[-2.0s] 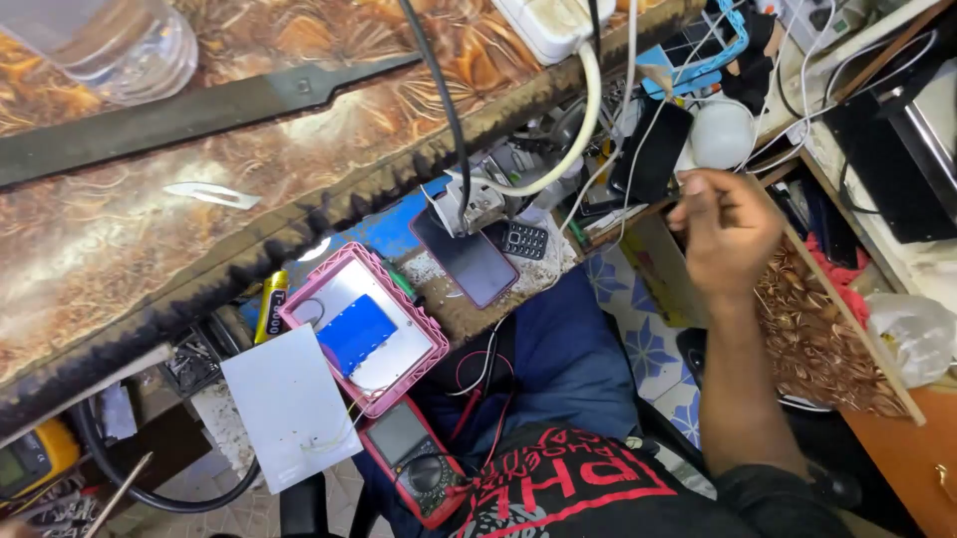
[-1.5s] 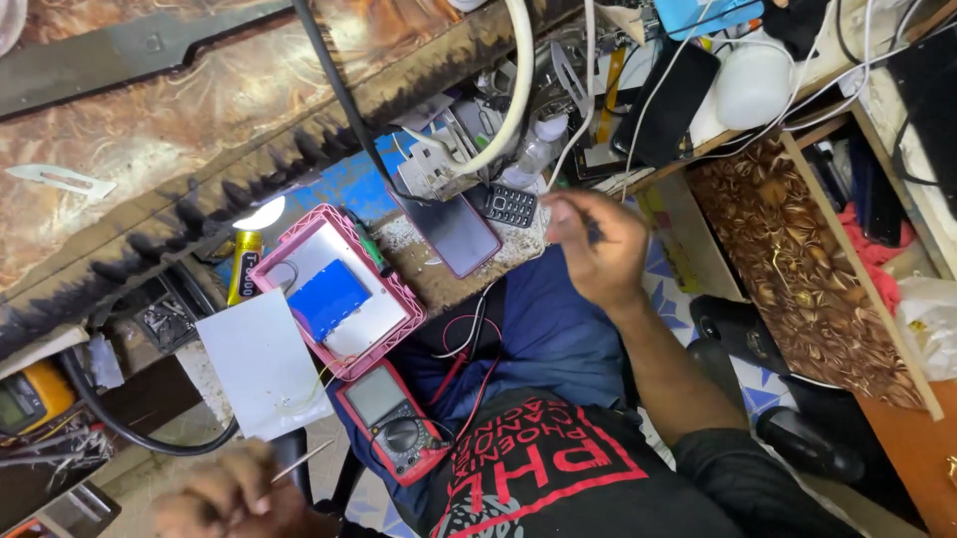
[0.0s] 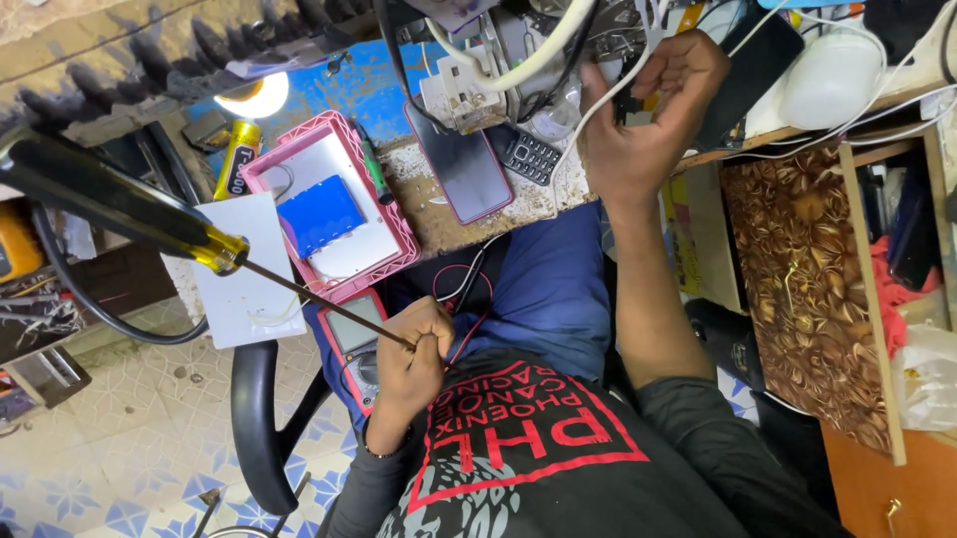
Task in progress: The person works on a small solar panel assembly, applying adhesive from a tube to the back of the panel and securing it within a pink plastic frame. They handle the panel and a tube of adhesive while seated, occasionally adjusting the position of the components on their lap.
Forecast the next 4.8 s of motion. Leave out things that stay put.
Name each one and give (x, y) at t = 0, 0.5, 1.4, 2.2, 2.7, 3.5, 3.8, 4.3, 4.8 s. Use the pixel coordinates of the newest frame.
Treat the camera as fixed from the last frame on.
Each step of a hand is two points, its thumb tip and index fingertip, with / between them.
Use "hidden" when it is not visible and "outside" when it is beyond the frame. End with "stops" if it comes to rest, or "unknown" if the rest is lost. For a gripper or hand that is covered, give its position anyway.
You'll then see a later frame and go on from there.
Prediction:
long screwdriver with yellow and black handle: (202, 244) (215, 241) (231, 247) (502, 299) (473, 361) (477, 350) (465, 345) (454, 280) (349, 211)
left hand: (433, 338)/(441, 357) (445, 334)/(455, 355) (410, 323)/(434, 293) (418, 376)/(412, 369) (304, 335)/(339, 328) (306, 343)/(332, 324) (307, 340)/(322, 323) (296, 337)/(298, 276) (276, 220)/(232, 189)
right hand: (593, 61)/(653, 59) (634, 73)/(646, 56) (553, 223)/(570, 207) (418, 347)/(419, 354) (536, 376)/(533, 337) (564, 362)/(555, 322) (531, 359)/(529, 326) (437, 288)/(472, 267) (305, 208)/(316, 211)

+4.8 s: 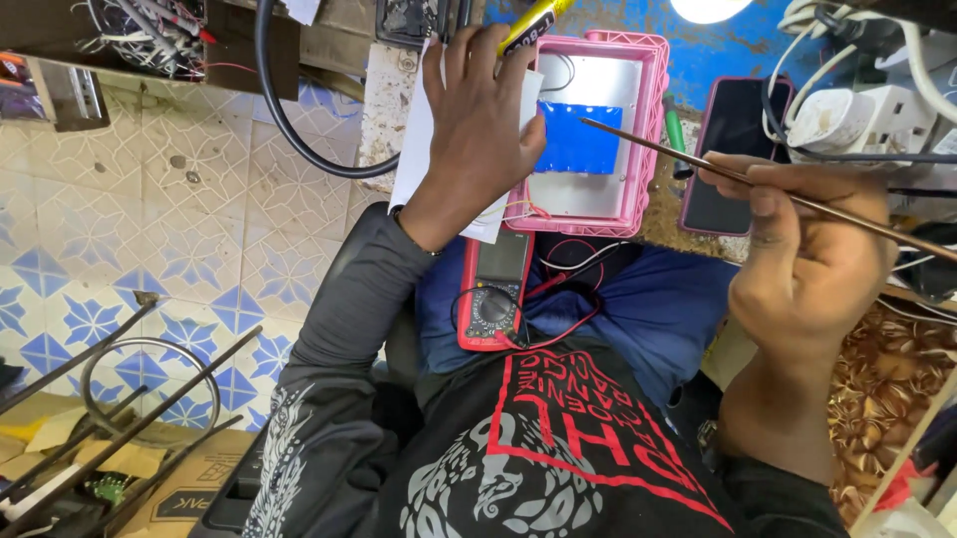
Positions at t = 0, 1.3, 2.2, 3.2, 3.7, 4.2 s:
long screwdriver with yellow and black handle: (845, 218) hidden hidden (775, 185) (765, 205) (783, 215)
white rectangular panel with wires: (461, 149) (441, 177) (459, 198) (468, 174) (461, 178) (464, 188)
left hand: (535, 115)/(528, 56) (530, 128)/(524, 96) (548, 209)/(538, 104) (554, 209)/(543, 103) (555, 212)/(561, 130) (556, 206)/(561, 149)
right hand: (769, 177)/(752, 180) (693, 106)/(685, 96) (679, 158)/(698, 120) (627, 165)/(634, 147) (602, 151)/(633, 203) (611, 176)/(583, 170)

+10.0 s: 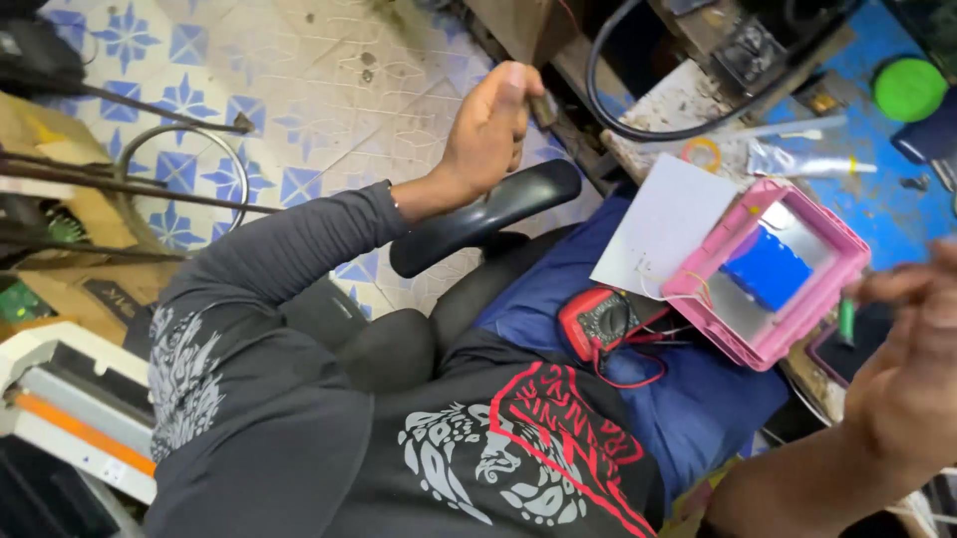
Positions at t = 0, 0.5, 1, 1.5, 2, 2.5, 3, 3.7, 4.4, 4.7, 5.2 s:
white rectangular panel with wires: (665, 227) (665, 227) (665, 227) (684, 227) (685, 213) (692, 204) (701, 186) (709, 212) (761, 248) (776, 256) (787, 253)
pink plastic frame with blue battery pack: (767, 272) (767, 272) (767, 272) (807, 275) (829, 280) (829, 280) (811, 261) stops
small green screwdriver: (846, 318) (846, 318) (846, 318) (846, 318) (869, 323) (930, 339) hidden hidden outside stops
left hand: (517, 80)/(535, 97) outside unknown
right hand: (944, 299)/(897, 276) (904, 366)/(879, 357) (804, 375)/(788, 367) (799, 317)/(818, 310) (880, 333)/(906, 322) outside/(951, 329) unknown

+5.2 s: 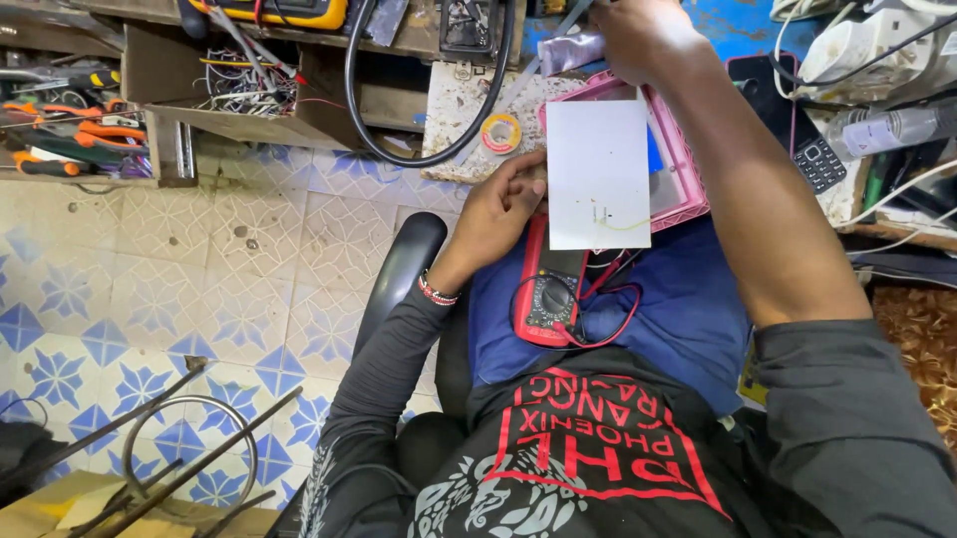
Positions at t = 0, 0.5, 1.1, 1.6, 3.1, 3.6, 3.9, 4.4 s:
white rectangular panel with wires: (598, 173) (598, 173) (598, 173) (598, 173) (565, 173) (537, 167) (530, 163) (530, 162)
yellow and silver adhesive tube: (571, 52) (639, 232) (663, 295) (656, 279) (686, 101) (686, 92) (680, 87) (669, 87)
small white tube cap: hidden hidden (589, 286) (584, 270) (521, 185) (508, 187) (501, 183) (502, 183)
left hand: (540, 185)/(545, 155) (599, 268)/(599, 243) (591, 277)/(568, 315) (585, 250)/(561, 306) (550, 169)/(559, 178) (528, 169)/(524, 192) (521, 165)/(520, 189) (521, 165)/(525, 180)
right hand: (628, 39)/(596, 22) (630, 249)/(632, 219) (673, 306)/(667, 286) (706, 277)/(656, 281) (689, 115)/(697, 80) (673, 89)/(684, 63) (675, 87)/(686, 67) (675, 87)/(678, 70)

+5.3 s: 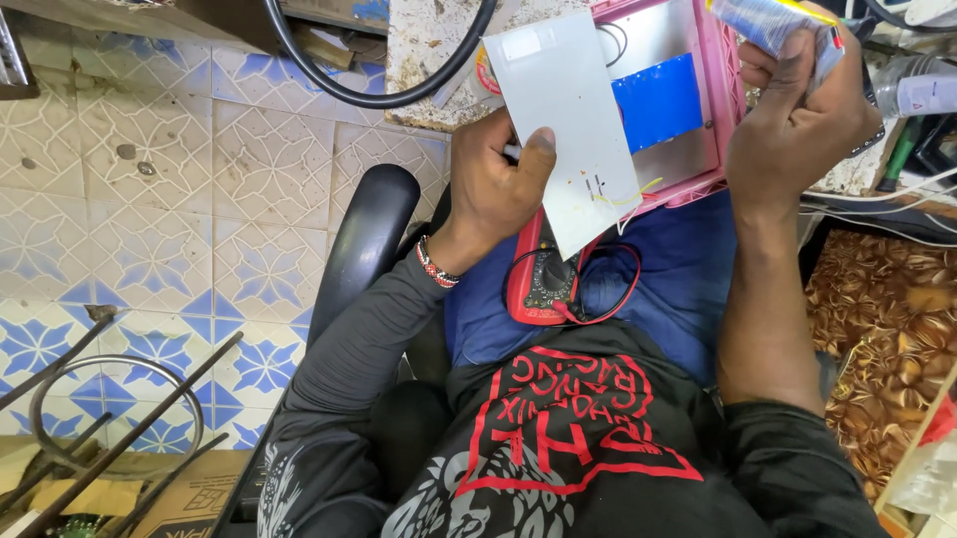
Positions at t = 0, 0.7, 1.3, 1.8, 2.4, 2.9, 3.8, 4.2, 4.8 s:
white rectangular panel with wires: (565, 127) (564, 130) (568, 131) (567, 164) (547, 171) (548, 166) (548, 162) (551, 163) (575, 144)
yellow and silver adhesive tube: (775, 27) (762, 22) (769, 23) (735, 40) (715, 42) (719, 38) (678, 45) (686, 38) (713, 20)
small white tube cap: (511, 152) (512, 154) (512, 154) (511, 188) (488, 195) (488, 192) (487, 189) (485, 187) (486, 174)
left hand: (543, 134)/(529, 153) (549, 131)/(542, 147) (544, 135)/(536, 151) (546, 170)/(539, 184) (524, 175)/(503, 205) (524, 170)/(516, 188) (523, 168)/(507, 192) (526, 165)/(506, 187) (525, 151)/(501, 186)
right hand: (808, 38)/(787, 25) (797, 32)/(777, 27) (774, 18)/(772, 4) (749, 40)/(741, 13) (733, 33)/(716, 32) (738, 27)/(717, 30) (697, 36)/(676, 50) (696, 23)/(684, 41) outside/(707, 26)

